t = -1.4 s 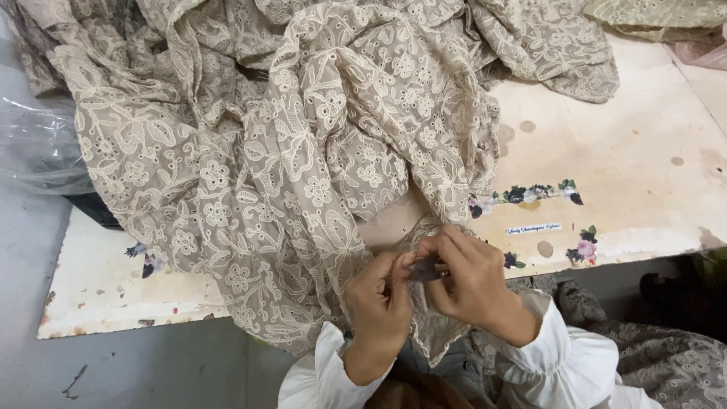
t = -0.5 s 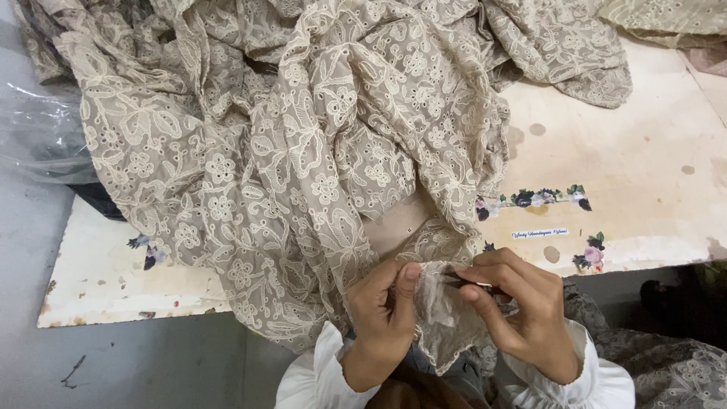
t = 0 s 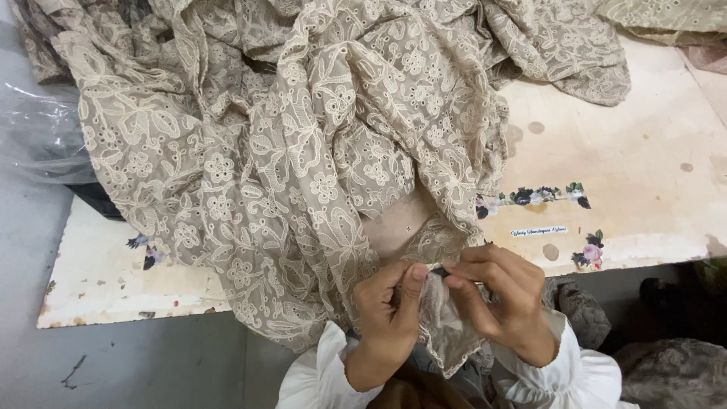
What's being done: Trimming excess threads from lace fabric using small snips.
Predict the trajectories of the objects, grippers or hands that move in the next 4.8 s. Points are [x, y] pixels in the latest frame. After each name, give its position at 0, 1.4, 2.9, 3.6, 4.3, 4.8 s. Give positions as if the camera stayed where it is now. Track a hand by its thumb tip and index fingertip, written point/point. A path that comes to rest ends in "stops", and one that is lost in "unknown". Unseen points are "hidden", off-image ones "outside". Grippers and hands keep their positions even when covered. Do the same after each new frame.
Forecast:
small dark thread snips: [450, 274] [517, 237] [538, 227] [566, 226] [529, 291] [594, 242]
beige embroidered lace garment: [350, 159] [348, 157] [344, 160] [351, 154] [363, 144] [359, 145]
left hand: [420, 270]/[412, 301] [412, 259]/[409, 284] [382, 240]/[392, 218] [366, 208]/[377, 221] [387, 243]/[381, 228] [381, 235]/[377, 278]
right hand: [452, 277]/[454, 269] [468, 231]/[469, 202] [519, 225]/[526, 242] [552, 223]/[555, 240] [565, 227]/[548, 255] [575, 249]/[574, 274]

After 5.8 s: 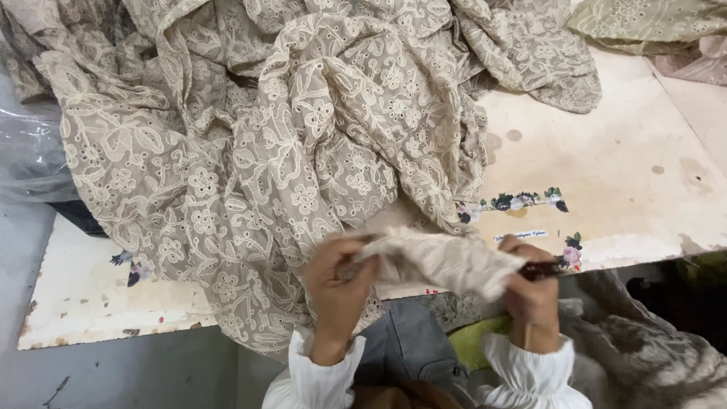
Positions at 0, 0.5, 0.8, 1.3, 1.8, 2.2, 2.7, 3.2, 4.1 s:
small dark thread snips: [542, 269] [535, 290] [534, 290] [508, 288] [507, 327] [487, 330] [535, 312] [479, 285] [472, 289]
left hand: [370, 256]/[369, 254] [351, 264]/[341, 260] [393, 273]/[358, 249] [414, 266]/[389, 313] [433, 280]/[413, 322] [438, 287]/[436, 278] [431, 284]/[425, 305] [438, 291]/[428, 277] [443, 288]/[434, 282]
right hand: [506, 269]/[504, 259] [520, 264]/[532, 270] [495, 270]/[509, 259] [475, 277]/[482, 259] [460, 284]/[466, 273] [458, 278]/[459, 271] [499, 331]/[507, 304] [466, 289]/[482, 265] [464, 290]/[477, 270]

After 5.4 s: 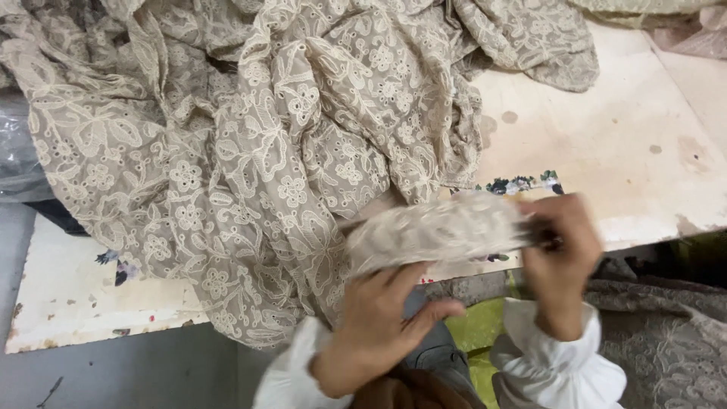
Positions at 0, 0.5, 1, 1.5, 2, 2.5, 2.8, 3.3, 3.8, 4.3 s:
small dark thread snips: [538, 233] [556, 216] [434, 291] [437, 295] [409, 276] [483, 256] [513, 246] [493, 239] [492, 224] [454, 259]
beige embroidered lace garment: [323, 148] [320, 151] [304, 160] [291, 163] [290, 164] [301, 161] [301, 162] [295, 161] stops
left hand: [450, 304]/[438, 256] [388, 258]/[393, 264] [324, 289]/[333, 280] [342, 289]/[357, 268] [345, 307]/[311, 271] [337, 254]/[322, 238] [284, 256]/[262, 260] [419, 328]/[403, 317] [365, 297]/[374, 295] [374, 291]/[368, 261]
right hand: [529, 219]/[521, 215] [519, 215]/[514, 203] [414, 294]/[393, 269] [389, 288]/[392, 279] [387, 268]/[375, 258] [464, 228]/[462, 235] [487, 215]/[490, 228] [450, 243]/[473, 239] [453, 225]/[453, 187] [416, 264]/[412, 269]

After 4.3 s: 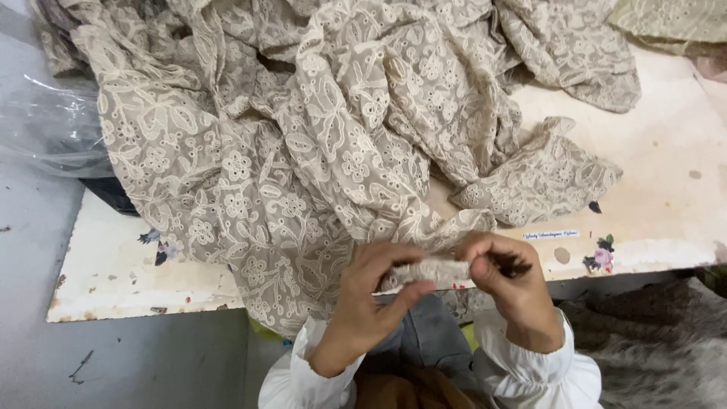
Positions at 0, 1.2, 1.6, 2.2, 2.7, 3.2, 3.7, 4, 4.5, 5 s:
small dark thread snips: [508, 265] [472, 265] [456, 270] [492, 293] [489, 270] [588, 310] [490, 309] [480, 290] [462, 317] [466, 310]
left hand: [429, 289]/[422, 261] [410, 277]/[405, 261] [414, 279]/[408, 264] [410, 277]/[402, 267] [404, 274]/[413, 279] [419, 274]/[440, 276] [418, 274]/[420, 283] [411, 275]/[411, 286] [402, 281]/[374, 328] [418, 280]/[378, 317]
right hand: [469, 266]/[463, 272] [464, 273]/[477, 257] [454, 274]/[462, 270] [444, 276]/[450, 265] [451, 260]/[449, 249] [555, 315]/[553, 324] [443, 291]/[451, 265] [437, 270]/[444, 261] [425, 292]/[427, 286] [435, 305]/[439, 264]

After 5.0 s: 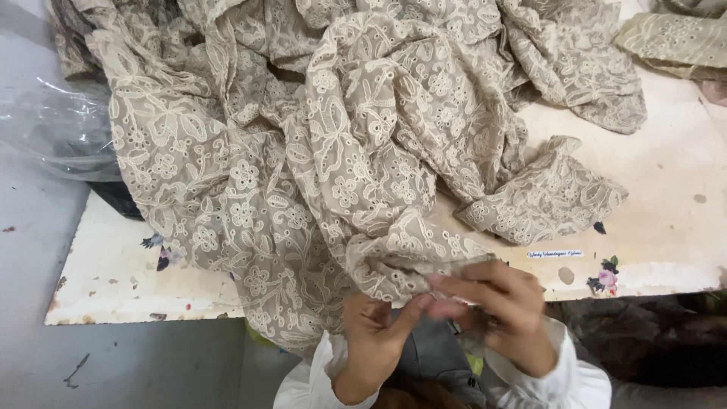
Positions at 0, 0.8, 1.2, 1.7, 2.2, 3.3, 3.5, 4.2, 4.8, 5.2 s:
small dark thread snips: [475, 327] [460, 294] [459, 296] [460, 295] [460, 299] [476, 307] [478, 353] [448, 264] [497, 251] [512, 255]
left hand: [424, 293]/[383, 330] [417, 294]/[388, 315] [419, 295]/[389, 324] [420, 296]/[402, 309] [420, 297]/[396, 316] [416, 299]/[417, 302] [414, 297]/[405, 313] [405, 295]/[418, 265] [347, 279]/[352, 293] [336, 270]/[341, 285]
right hand: [443, 321]/[448, 280] [453, 302]/[459, 281] [452, 302]/[459, 285] [450, 302]/[464, 288] [454, 301]/[464, 296] [448, 313]/[454, 305] [442, 336]/[452, 319] [412, 255]/[420, 218] [463, 250]/[460, 250] [485, 260]/[478, 272]

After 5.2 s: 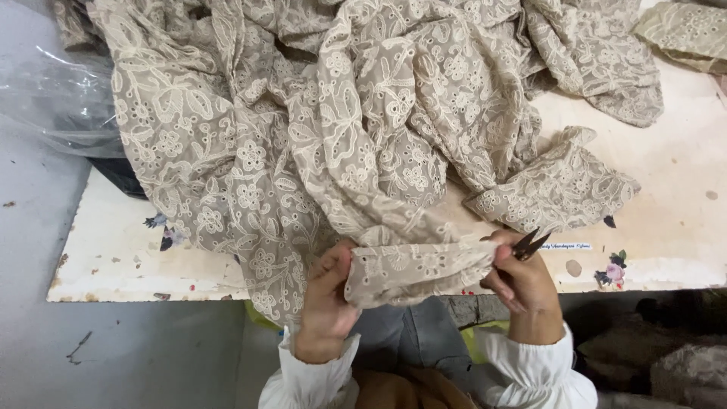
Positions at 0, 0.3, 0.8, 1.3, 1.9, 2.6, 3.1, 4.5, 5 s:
small dark thread snips: [526, 247] [535, 245] [505, 309] [519, 270] [536, 318] [478, 287] [478, 286] [485, 306] [561, 372]
left hand: [344, 256]/[350, 272] [383, 248]/[380, 243] [337, 253]/[351, 251] [401, 280]/[365, 255] [439, 287]/[383, 243] [438, 288]/[379, 240] [438, 289]/[383, 241] [441, 288]/[409, 318] [433, 287]/[400, 283]
right hand: [498, 251]/[490, 263] [519, 268]/[514, 255] [527, 245]/[526, 267] [511, 262]/[510, 265] [487, 301]/[491, 282] [472, 289]/[491, 281] [480, 290]/[505, 282] [449, 284]/[450, 273] [540, 332]/[516, 344]

